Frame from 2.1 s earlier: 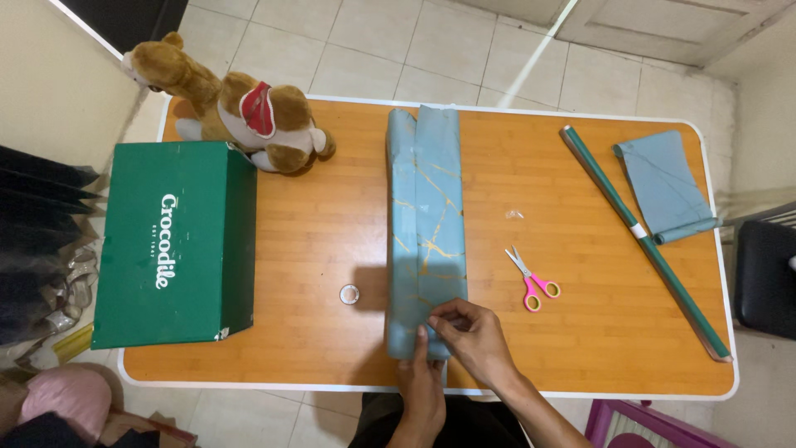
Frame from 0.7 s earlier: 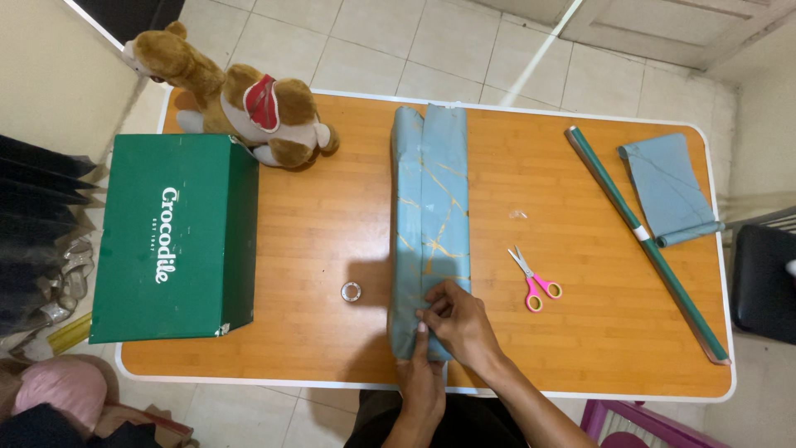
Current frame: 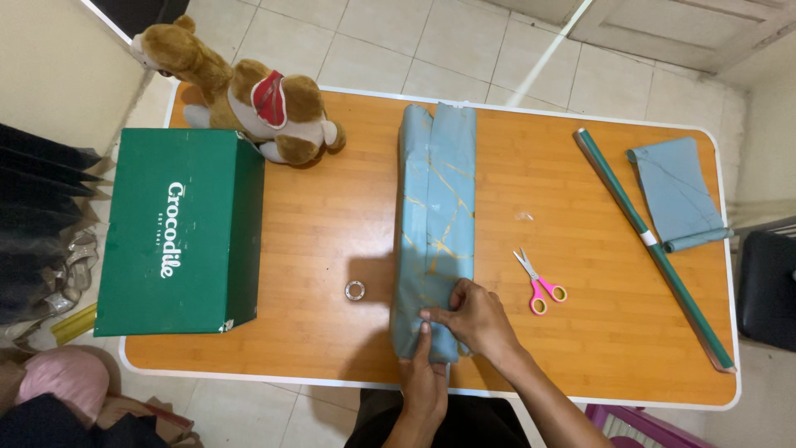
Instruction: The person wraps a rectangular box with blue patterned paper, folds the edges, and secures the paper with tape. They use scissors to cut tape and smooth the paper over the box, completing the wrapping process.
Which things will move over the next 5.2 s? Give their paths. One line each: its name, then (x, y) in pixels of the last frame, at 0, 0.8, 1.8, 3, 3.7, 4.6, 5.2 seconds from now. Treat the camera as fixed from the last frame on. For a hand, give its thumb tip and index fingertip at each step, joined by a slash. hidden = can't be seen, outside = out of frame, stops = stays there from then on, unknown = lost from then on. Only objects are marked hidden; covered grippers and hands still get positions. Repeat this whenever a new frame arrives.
box wrapped in blue patterned paper: (435, 234) (436, 235) (436, 233) (441, 227) (438, 214) (440, 222) (440, 234)
left hand: (424, 328)/(423, 314) (424, 329)/(425, 314) (406, 359)/(422, 364) (416, 177)/(404, 162) (410, 156)/(411, 139) (423, 156)/(425, 161) (428, 168)/(429, 174)
right hand: (422, 314)/(459, 312) (430, 317)/(471, 326) (446, 291)/(457, 250) (469, 188)/(471, 173) (470, 161)/(459, 155) (459, 164)/(449, 180) (447, 163)/(443, 167)

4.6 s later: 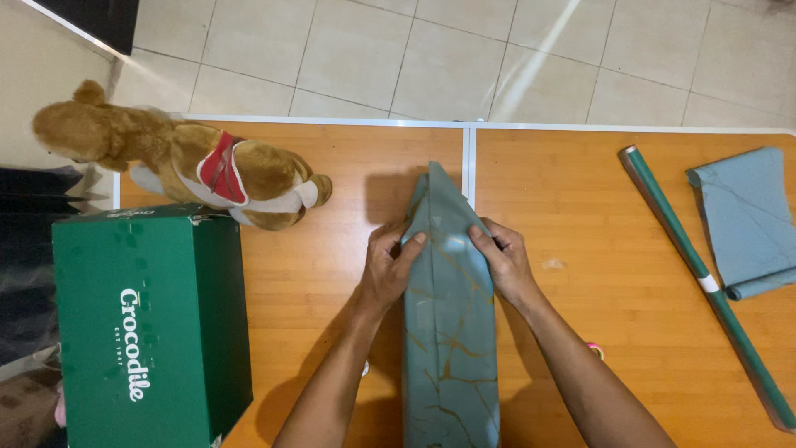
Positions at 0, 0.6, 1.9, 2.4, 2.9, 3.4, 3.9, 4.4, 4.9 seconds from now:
box wrapped in blue patterned paper: (449, 317) (451, 321) (458, 339) (461, 374) (463, 391) (462, 404) (464, 400) (495, 439) outside
left hand: (423, 236)/(427, 233) (432, 225)/(434, 227) (444, 257)/(437, 249) (450, 289)/(450, 270) (444, 421)/(447, 297) (447, 406)/(457, 331) (457, 421)/(470, 366) outside outside
right hand: (473, 227)/(461, 240) (457, 225)/(453, 226) (465, 253)/(463, 231) (477, 288)/(473, 276) (491, 311)/(474, 292) (510, 339)/(481, 327) (496, 428)/(489, 389) outside outside

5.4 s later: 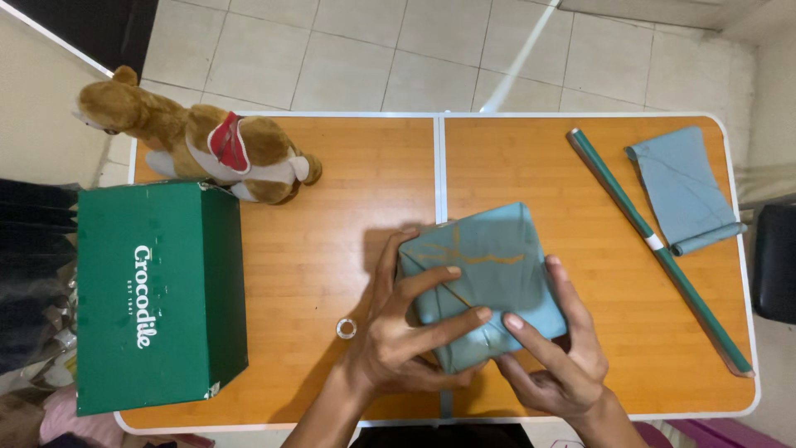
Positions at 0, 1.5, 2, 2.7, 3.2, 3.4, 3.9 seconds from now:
box wrapped in blue patterned paper: (479, 289) (477, 271) (475, 265) stops
small roll of clear tape: (346, 329) (346, 329) (363, 334) (386, 341) (513, 303) (504, 283) (499, 287)
left hand: (476, 363)/(486, 319) (465, 323)/(474, 286) (464, 318)/(474, 280) (464, 318)/(474, 280) (476, 326)/(499, 280) (475, 320)/(493, 277) (467, 319)/(479, 280)
right hand: (489, 343)/(507, 314) (555, 298)/(569, 271) (483, 318)/(484, 313) (389, 362)/(379, 343) (509, 320)/(521, 289) (500, 296)/(502, 260) (493, 300)/(509, 261)

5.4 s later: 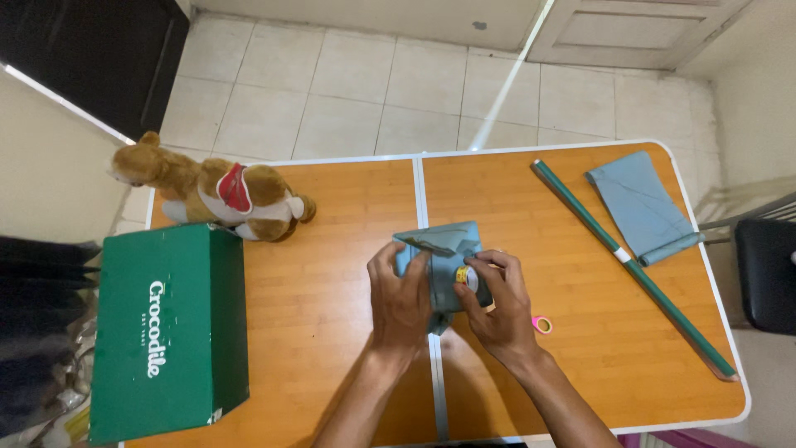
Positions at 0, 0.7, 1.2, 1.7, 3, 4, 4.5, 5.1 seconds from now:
small roll of clear tape: (466, 279) (467, 282) (467, 284) (456, 307) (499, 276) (475, 266) (474, 261) (467, 262)
left hand: (423, 269)/(426, 251) (429, 276)/(428, 250) (436, 273)/(429, 246) (429, 271)/(435, 243) (450, 284)/(452, 249) (453, 289)/(453, 249) (459, 298)/(456, 258) (469, 302)/(455, 243)
right hand: (458, 283)/(469, 260) (457, 279)/(464, 252) (450, 294)/(452, 250) (440, 316)/(445, 277) (484, 277)/(472, 239) (470, 271)/(459, 251) (472, 268)/(462, 249) (465, 272)/(458, 250)

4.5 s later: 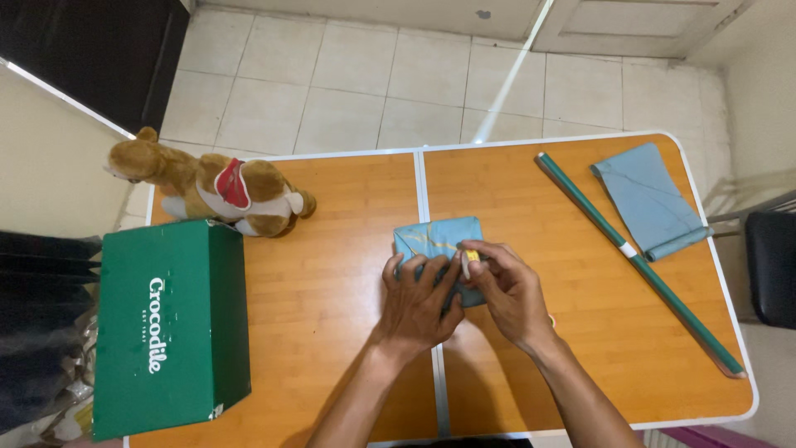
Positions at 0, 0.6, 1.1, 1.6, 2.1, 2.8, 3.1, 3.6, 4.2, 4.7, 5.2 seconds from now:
small roll of clear tape: (470, 263) (465, 263) (461, 264) (459, 265) (458, 267) (455, 268) (456, 271) (452, 267) stops
left hand: (458, 296)/(456, 256) (468, 301)/(454, 241) (461, 283)/(453, 244) (464, 286)/(457, 250) (465, 285)/(459, 251) (475, 282)/(455, 259) (468, 286)/(462, 250) (463, 280)/(458, 249) (463, 284)/(458, 251) (441, 277)/(455, 246) (451, 280)/(448, 251)
right hand: (472, 267)/(462, 247) (464, 270)/(457, 247) (463, 278)/(460, 245) (465, 276)/(464, 259) (467, 277)/(464, 258) (468, 283)/(467, 256) (471, 283)/(468, 258) (466, 282)/(459, 257) (466, 282)/(464, 268) (463, 279)/(454, 264) (465, 269)/(461, 258)

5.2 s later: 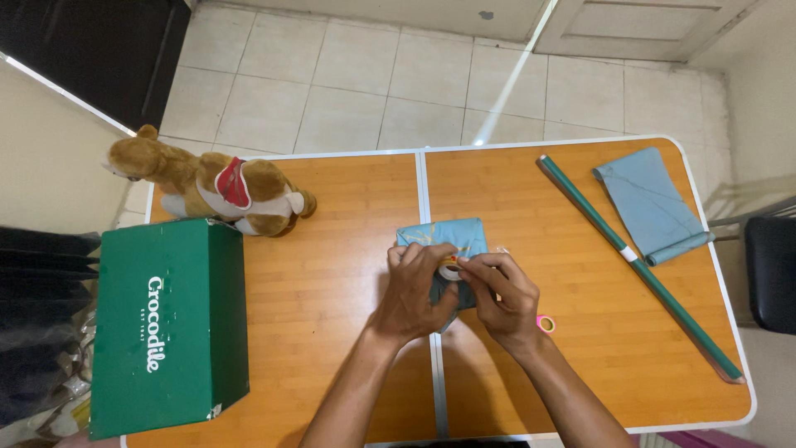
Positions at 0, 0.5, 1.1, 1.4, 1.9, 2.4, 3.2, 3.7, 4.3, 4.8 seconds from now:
left hand: (452, 283)/(450, 254) (448, 264)/(455, 253) (450, 268)/(458, 255) stops
right hand: (466, 271)/(463, 260) (454, 292)/(459, 262) (457, 289)/(464, 281) (457, 290)/(462, 265) (459, 291)/(460, 269) (458, 291)/(468, 264) (456, 291)/(465, 267) (460, 290)/(464, 264) (456, 297)/(468, 279) (457, 297)/(465, 269)

